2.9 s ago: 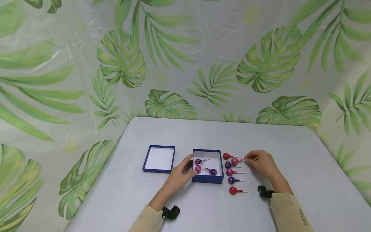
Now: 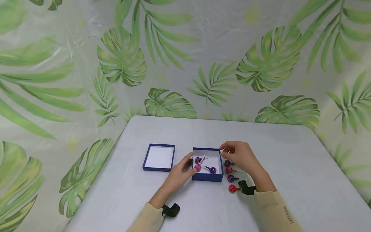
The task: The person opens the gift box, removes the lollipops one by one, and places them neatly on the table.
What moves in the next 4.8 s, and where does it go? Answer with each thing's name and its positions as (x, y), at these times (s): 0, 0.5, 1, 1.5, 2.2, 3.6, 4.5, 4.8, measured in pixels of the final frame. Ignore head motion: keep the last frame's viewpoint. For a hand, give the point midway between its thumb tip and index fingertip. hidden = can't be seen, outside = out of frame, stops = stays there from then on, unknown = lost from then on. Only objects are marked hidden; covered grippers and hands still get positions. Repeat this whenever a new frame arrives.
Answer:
purple lollipop: (212, 169) (212, 169) hidden hidden (209, 169) (209, 161) (216, 153) (223, 152)
right hand: (223, 152) (211, 157) (204, 162) (204, 164) (207, 159) (214, 157) (223, 150) (228, 149)

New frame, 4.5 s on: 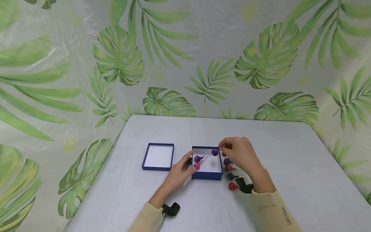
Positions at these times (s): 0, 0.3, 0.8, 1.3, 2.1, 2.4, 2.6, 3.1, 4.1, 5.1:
purple lollipop: (216, 151) (222, 150) (229, 152) (235, 157) (236, 165) stops
right hand: (222, 148) (227, 147) (235, 148) (241, 153) (243, 159) (247, 162) (248, 166) (248, 167) (246, 167) (239, 154)

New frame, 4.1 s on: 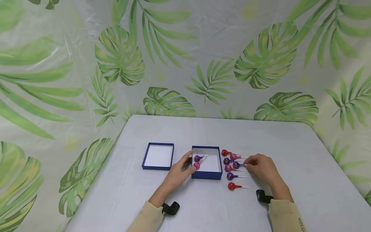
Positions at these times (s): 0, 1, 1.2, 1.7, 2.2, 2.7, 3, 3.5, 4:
right hand: (247, 165) (239, 152) (232, 152) (217, 153) (210, 157) (209, 156) (209, 156) (206, 158) (205, 162)

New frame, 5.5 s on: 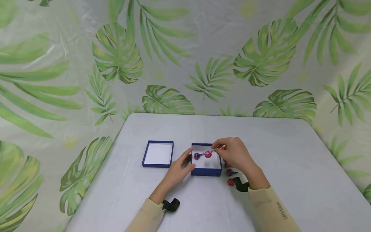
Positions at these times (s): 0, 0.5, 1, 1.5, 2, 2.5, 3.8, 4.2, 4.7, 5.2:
pink lollipop: (209, 153) (216, 152) (227, 155) (233, 161) (236, 166) (239, 169) (240, 169) (240, 169) (242, 172) (242, 172)
right hand: (216, 149) (223, 149) (233, 151) (241, 156) (244, 161) (247, 164) (248, 169) (248, 168) (252, 163) (248, 160)

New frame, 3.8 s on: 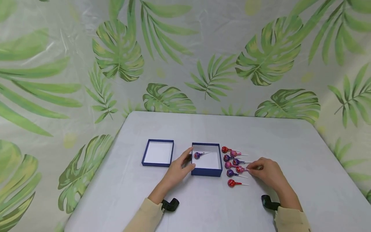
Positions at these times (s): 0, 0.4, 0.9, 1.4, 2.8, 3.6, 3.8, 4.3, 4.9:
right hand: (249, 170) (249, 169) (253, 164) (249, 161) (220, 152) (206, 151) (202, 152) (199, 155) (200, 156)

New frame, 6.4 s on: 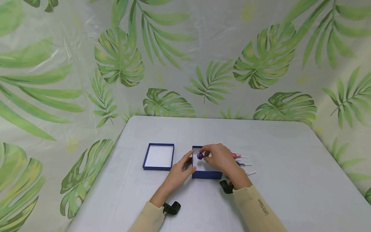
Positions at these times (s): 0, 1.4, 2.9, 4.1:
purple lollipop: (201, 156) (222, 158) (242, 182) (244, 184)
right hand: (204, 155) (226, 158) (245, 182) (249, 185)

